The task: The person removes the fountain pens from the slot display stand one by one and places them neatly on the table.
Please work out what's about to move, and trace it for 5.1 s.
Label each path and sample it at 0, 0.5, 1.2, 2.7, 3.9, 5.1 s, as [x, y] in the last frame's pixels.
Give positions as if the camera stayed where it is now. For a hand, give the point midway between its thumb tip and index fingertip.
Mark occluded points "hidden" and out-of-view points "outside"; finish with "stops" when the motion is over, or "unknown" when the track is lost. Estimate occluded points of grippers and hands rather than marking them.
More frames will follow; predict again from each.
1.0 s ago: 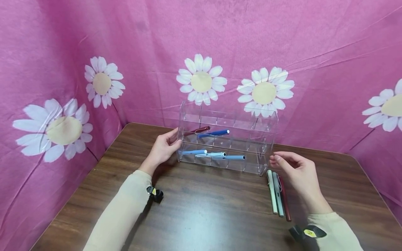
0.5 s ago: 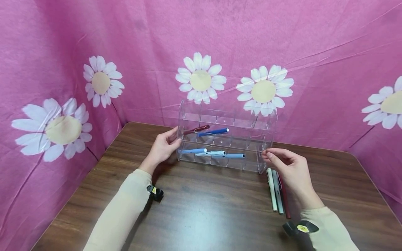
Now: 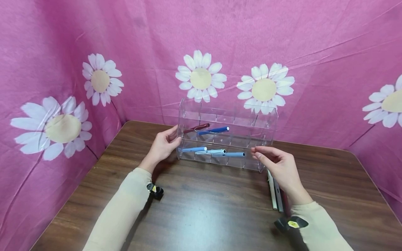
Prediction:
gray-blue fountain pen: [231, 155] [231, 155] [230, 154] [241, 148] [258, 159] [277, 170]
right hand: [261, 152] [250, 153] [243, 155] [260, 142] [271, 141] [289, 149]

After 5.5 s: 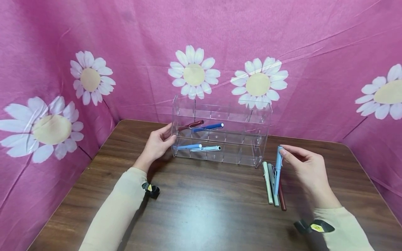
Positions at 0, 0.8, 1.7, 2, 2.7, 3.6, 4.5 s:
gray-blue fountain pen: [278, 172] [285, 182] [284, 187] [283, 187] stops
right hand: [286, 148] [289, 159] [288, 169] [289, 170] [289, 162] [276, 154] [257, 148]

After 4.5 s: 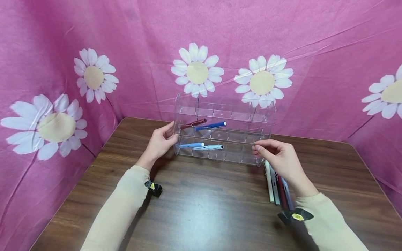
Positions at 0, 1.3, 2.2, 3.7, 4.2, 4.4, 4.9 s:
pale aqua fountain pen: [209, 148] [209, 148] [210, 146] [231, 143] [240, 148] [243, 150] [255, 151]
right hand: [260, 147] [228, 147] [225, 145] [253, 130] [258, 128] [260, 129] [272, 127]

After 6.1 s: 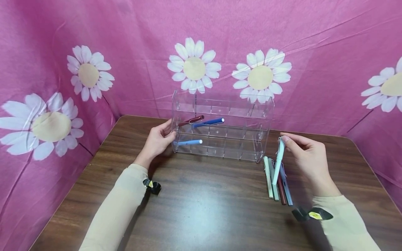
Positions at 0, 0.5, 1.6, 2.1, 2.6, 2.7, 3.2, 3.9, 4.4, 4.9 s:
pale aqua fountain pen: [278, 162] [285, 167] [292, 181] [292, 183] stops
right hand: [289, 136] [292, 141] [295, 157] [296, 161] [294, 163] [294, 163] [295, 162] [289, 148] [280, 144] [273, 138]

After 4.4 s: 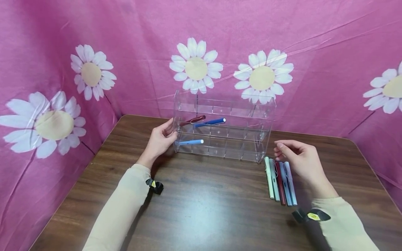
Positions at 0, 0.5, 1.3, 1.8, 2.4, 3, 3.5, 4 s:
right hand: [281, 145] [274, 139] [262, 132] [253, 128] [240, 124] [234, 120] [226, 119] [225, 119]

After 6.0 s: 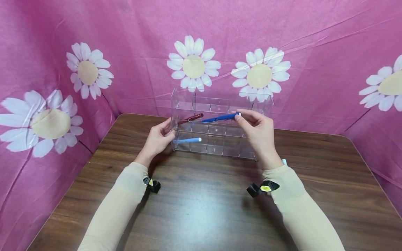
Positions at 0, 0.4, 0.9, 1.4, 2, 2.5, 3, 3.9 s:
dark blue fountain pen: [221, 118] [226, 117] [234, 117] [246, 120] [259, 138] [271, 147] [274, 156] [288, 167]
right hand: [241, 113] [247, 111] [257, 111] [270, 113] [282, 119] [286, 127] [288, 133] [295, 144]

